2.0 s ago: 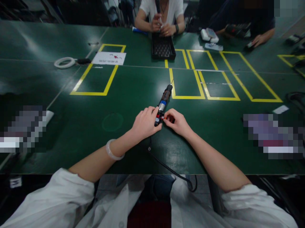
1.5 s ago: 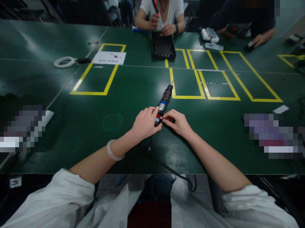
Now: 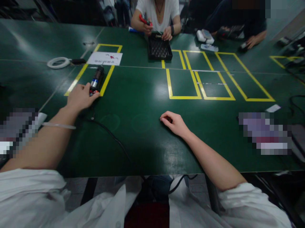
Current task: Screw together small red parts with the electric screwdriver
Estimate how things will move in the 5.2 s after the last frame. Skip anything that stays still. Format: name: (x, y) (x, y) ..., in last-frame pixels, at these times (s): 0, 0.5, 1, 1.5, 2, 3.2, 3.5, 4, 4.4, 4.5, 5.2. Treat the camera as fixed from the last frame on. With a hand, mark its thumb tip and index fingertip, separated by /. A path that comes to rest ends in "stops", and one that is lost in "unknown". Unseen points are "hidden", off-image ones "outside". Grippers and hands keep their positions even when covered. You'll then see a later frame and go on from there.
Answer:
black and blue corded electric screwdriver: (95, 82) (92, 80) (86, 79) stops
small red part: (95, 92) (105, 89) (117, 85) (157, 120) stops

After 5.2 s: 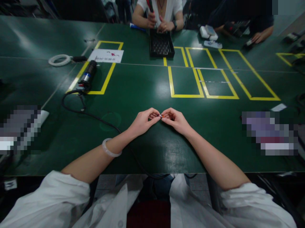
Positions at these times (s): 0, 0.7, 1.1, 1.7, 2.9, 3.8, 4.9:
black and blue corded electric screwdriver: (87, 75) (87, 75) (93, 77) (149, 97) (157, 101) (84, 75) (82, 75)
small red part: (161, 117) (160, 117) (160, 118) (161, 116) (157, 115) (85, 85) (162, 119)
left hand: (161, 118)/(160, 117) (91, 92)/(82, 85) (99, 94)/(90, 86) (149, 114)/(145, 103) (158, 116)/(155, 102) (91, 85)/(79, 80) (163, 116)/(165, 108)

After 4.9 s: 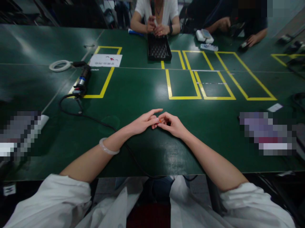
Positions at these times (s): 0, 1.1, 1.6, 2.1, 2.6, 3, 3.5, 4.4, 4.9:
black and blue corded electric screwdriver: (82, 80) (82, 80) (82, 80) (82, 80) (82, 80) (82, 80) (82, 80) (82, 80) (92, 83)
left hand: (159, 119)/(162, 111) (159, 124)/(156, 120) (158, 122)/(156, 119) (158, 121)/(157, 119) (158, 123)/(158, 118) (158, 120)/(157, 119) (158, 121)/(156, 119) (115, 89)/(105, 81) unknown
right hand: (157, 125)/(157, 121) (158, 122)/(158, 120) (158, 123)/(159, 120) (158, 122)/(159, 118) (159, 118)/(160, 118) (158, 123)/(158, 117) (158, 123)/(159, 117) (160, 121)/(161, 118) (160, 121)/(160, 119)

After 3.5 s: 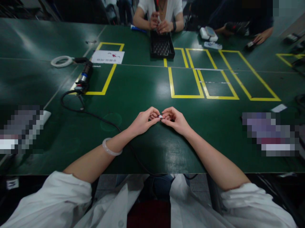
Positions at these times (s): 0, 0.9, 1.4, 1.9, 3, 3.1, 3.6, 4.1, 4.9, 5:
black and blue corded electric screwdriver: (84, 77) (84, 77) (94, 79) (102, 81) (158, 104) (158, 104) (160, 103) (160, 102) (94, 79) (89, 78)
small red part: (161, 117) (161, 117) (161, 116) (160, 117) (160, 117) (160, 117) (161, 117) (159, 116) (92, 89) (87, 88)
left hand: (161, 119)/(160, 116) (118, 85)/(108, 77) unknown

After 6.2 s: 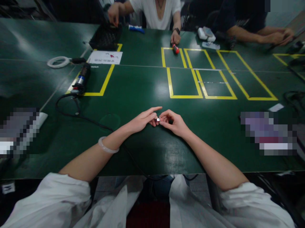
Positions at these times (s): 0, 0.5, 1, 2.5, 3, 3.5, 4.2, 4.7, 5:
left hand: (158, 114)/(162, 109) (159, 117)/(158, 119) (159, 120)/(158, 118) (160, 121)/(158, 117) (160, 120)/(159, 117) (160, 120)/(159, 118) (161, 118)/(161, 117) (160, 119)/(158, 116) (160, 120)/(158, 116)
right hand: (159, 123)/(160, 120) (160, 122)/(161, 118) (160, 121)/(161, 117) (161, 117)/(161, 118) (162, 117)/(162, 118) (162, 117)/(162, 118) (163, 115)/(163, 117) (161, 119)/(161, 116) (161, 120)/(162, 117)

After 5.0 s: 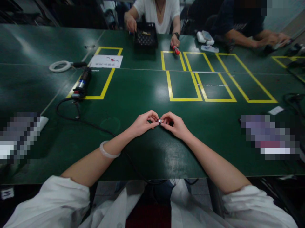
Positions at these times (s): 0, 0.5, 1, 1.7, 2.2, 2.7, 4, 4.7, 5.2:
black and blue corded electric screwdriver: (82, 83) (82, 83) (82, 83) (82, 83) (82, 83) (82, 83) hidden (144, 100) (160, 108)

